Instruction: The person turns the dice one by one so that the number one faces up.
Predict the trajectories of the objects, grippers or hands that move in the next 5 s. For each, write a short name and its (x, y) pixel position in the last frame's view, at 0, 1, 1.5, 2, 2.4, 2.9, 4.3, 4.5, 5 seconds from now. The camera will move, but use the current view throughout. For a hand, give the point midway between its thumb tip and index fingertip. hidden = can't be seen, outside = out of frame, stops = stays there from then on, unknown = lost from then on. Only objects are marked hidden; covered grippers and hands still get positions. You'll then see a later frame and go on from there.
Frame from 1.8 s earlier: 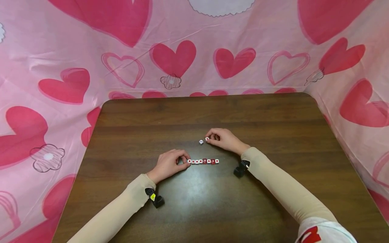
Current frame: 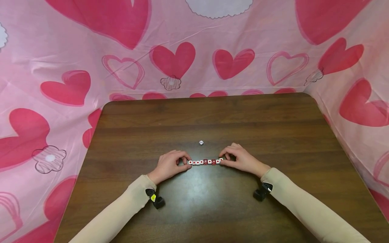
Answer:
left hand: (190, 165) (199, 144) (201, 146) (201, 145) stops

